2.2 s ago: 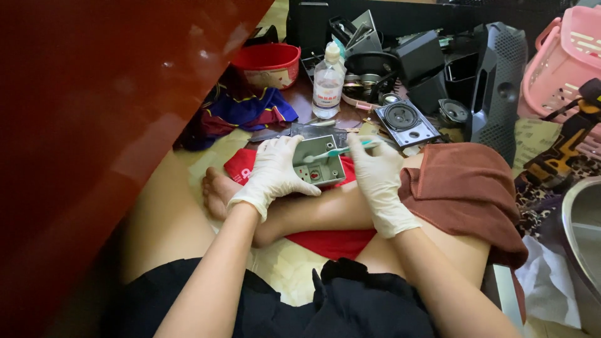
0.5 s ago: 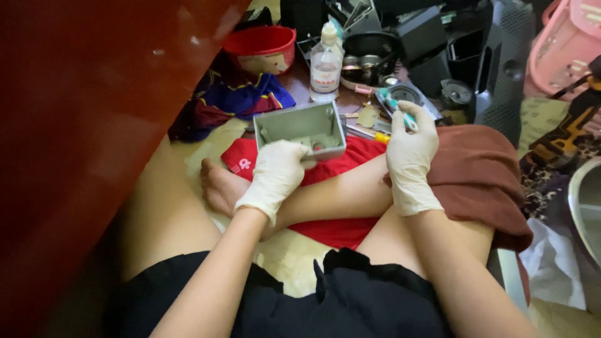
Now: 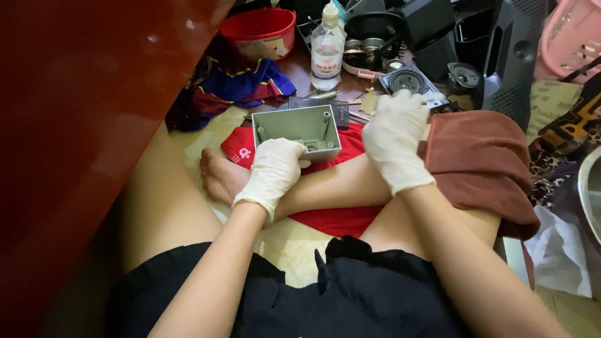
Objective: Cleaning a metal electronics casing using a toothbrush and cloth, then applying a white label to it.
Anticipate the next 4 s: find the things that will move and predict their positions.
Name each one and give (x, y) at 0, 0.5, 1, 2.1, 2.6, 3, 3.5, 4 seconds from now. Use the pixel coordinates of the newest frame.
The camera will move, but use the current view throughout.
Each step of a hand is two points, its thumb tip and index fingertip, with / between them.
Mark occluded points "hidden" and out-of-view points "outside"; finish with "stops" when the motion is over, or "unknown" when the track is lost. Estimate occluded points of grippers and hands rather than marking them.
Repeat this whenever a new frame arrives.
small yellowish sandpaper-like piece: (369, 103) (369, 103) (362, 106) (325, 121) (325, 128) (321, 140) (329, 125) (325, 125)
left hand: (297, 161)/(303, 157) (298, 162)/(304, 157) (304, 163)/(301, 158) (297, 114)/(289, 123) (304, 123)/(293, 133) stops
right hand: (382, 114)/(398, 106) (383, 106)/(404, 103) (362, 102)/(361, 103) (326, 118)/(335, 115) (328, 125)/(337, 121) (323, 137)/(329, 130) (329, 128)/(334, 123) (324, 129)/(329, 124)

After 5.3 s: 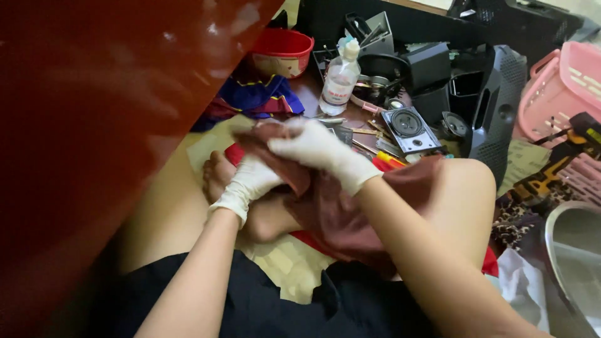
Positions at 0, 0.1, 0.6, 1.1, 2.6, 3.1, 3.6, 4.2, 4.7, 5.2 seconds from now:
gray metal casing: (307, 147) (308, 147) (309, 145) (309, 152) (323, 141) (298, 148) (296, 135) (301, 146) (303, 178) (273, 131)
brown cloth: (346, 202) (324, 196) (327, 198) (332, 205) (403, 182) (333, 163) (347, 179) (342, 183) (354, 181) (329, 185)
left hand: (285, 141)/(282, 121) (292, 162)/(277, 121) (281, 135)/(290, 142) (304, 183)/(284, 135) (334, 149)/(314, 126) (320, 164)/(303, 127) (295, 123)/(289, 121) (283, 133)/(287, 125) (305, 170)/(313, 149) (254, 121)/(255, 119)
right hand: (270, 141)/(284, 133) (276, 158)/(288, 155) (304, 168)/(298, 160) (288, 171)/(304, 170) (467, 147)/(448, 149) (305, 163)/(301, 130) (350, 140)/(348, 135) (348, 149)/(339, 140) (332, 116)/(330, 110) (338, 154)/(327, 143)

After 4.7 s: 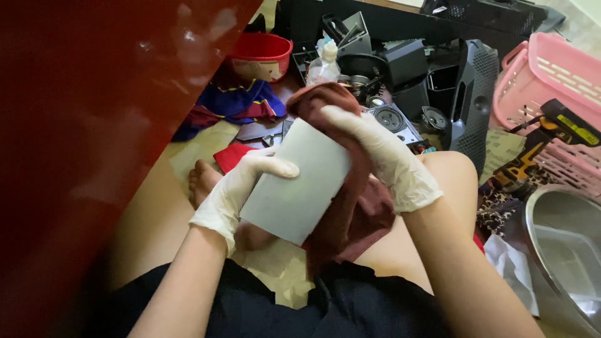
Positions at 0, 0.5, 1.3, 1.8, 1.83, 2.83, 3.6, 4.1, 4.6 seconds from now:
gray metal casing: (297, 181) (263, 135) (273, 152) (267, 157) (268, 156) (294, 167) (300, 182) stops
brown cloth: (349, 183) (324, 188) (393, 224) (380, 237) (381, 237) (421, 240) stops
small yellowish sandpaper-like piece: (354, 163) (354, 163) (354, 163) (354, 163) (354, 163) (353, 160) (311, 154) (307, 153) (298, 154)
left hand: (299, 173)/(305, 151) (243, 126)/(244, 123) (261, 144)/(265, 137) (258, 146)/(250, 141) (254, 146)/(245, 141) (305, 133)/(284, 142) (241, 155)/(271, 164) (310, 185)/(303, 180) (312, 185)/(305, 178)
right hand: (322, 117)/(320, 110) (331, 154)/(318, 143) (491, 195)/(487, 193) (362, 216)/(376, 202) (369, 221)/(379, 209) (348, 171)/(347, 152) (315, 163)/(309, 152) (311, 164)/(303, 155) (315, 165)/(289, 155)

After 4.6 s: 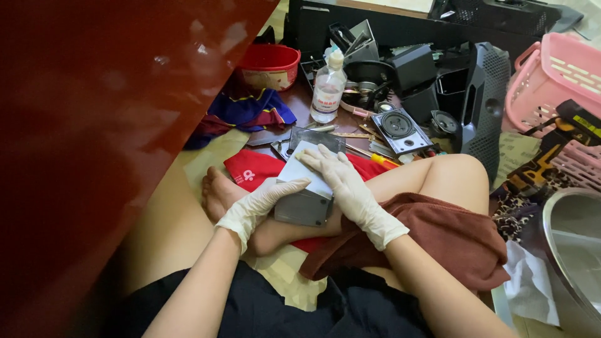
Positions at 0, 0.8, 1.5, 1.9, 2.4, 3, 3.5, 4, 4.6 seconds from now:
small yellowish sandpaper-like piece: (303, 156) (309, 156) (308, 160) (321, 159) (323, 160) (331, 159) (330, 165) (327, 165) (312, 159)
right hand: (320, 167)/(295, 158) (330, 161)/(305, 159) (331, 163)/(309, 163) (333, 160)/(318, 161) (334, 157)/(320, 163) (342, 155)/(326, 161) (338, 160)/(325, 166) (336, 161)/(325, 166) (320, 165)/(309, 162)

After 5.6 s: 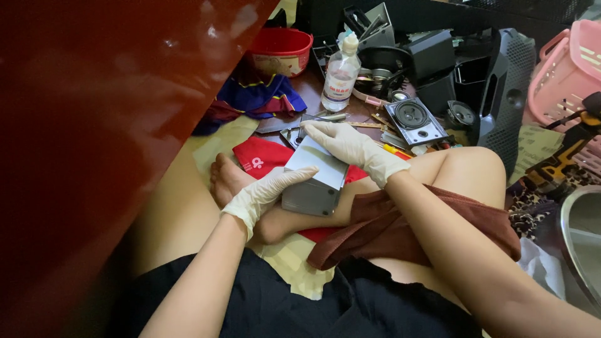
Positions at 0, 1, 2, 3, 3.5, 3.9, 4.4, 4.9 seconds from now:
small yellowish sandpaper-like piece: hidden hidden (322, 160) (314, 162) (309, 165) (298, 158) stops
left hand: (319, 173)/(313, 166) (315, 176)/(313, 171) (314, 175)/(311, 170) (313, 173)/(310, 168) (309, 175)/(310, 168) (313, 178)/(314, 173) (306, 170)/(308, 176) (308, 172)/(309, 178)
right hand: (310, 132)/(304, 126) (320, 143)/(315, 129) (330, 159)/(323, 161) (327, 173)/(315, 168) (332, 183)/(312, 173) (309, 188)/(299, 164) (297, 186)/(300, 167) (306, 180)/(297, 166)

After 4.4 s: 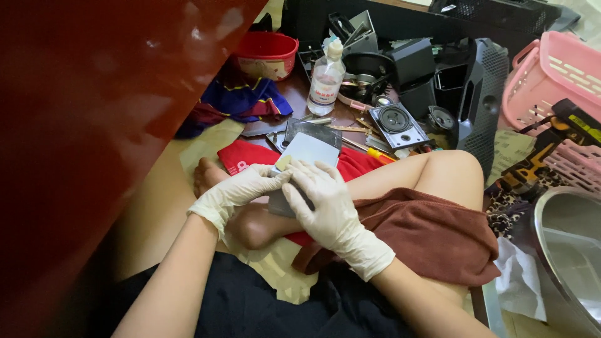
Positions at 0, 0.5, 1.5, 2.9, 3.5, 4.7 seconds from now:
small yellowish sandpaper-like piece: (284, 163) (282, 164) (297, 157) (301, 158) (300, 155) (294, 163)
left hand: (292, 173)/(293, 179) (294, 175)/(294, 181) (298, 179)/(298, 185) (305, 179)/(301, 187) (301, 174)/(300, 185) (299, 178)/(298, 185)
right hand: (283, 188)/(286, 170) (292, 182)/(283, 168) (309, 177)/(299, 159) (304, 183)/(302, 158) (301, 183)/(300, 157) (308, 181)/(297, 165)

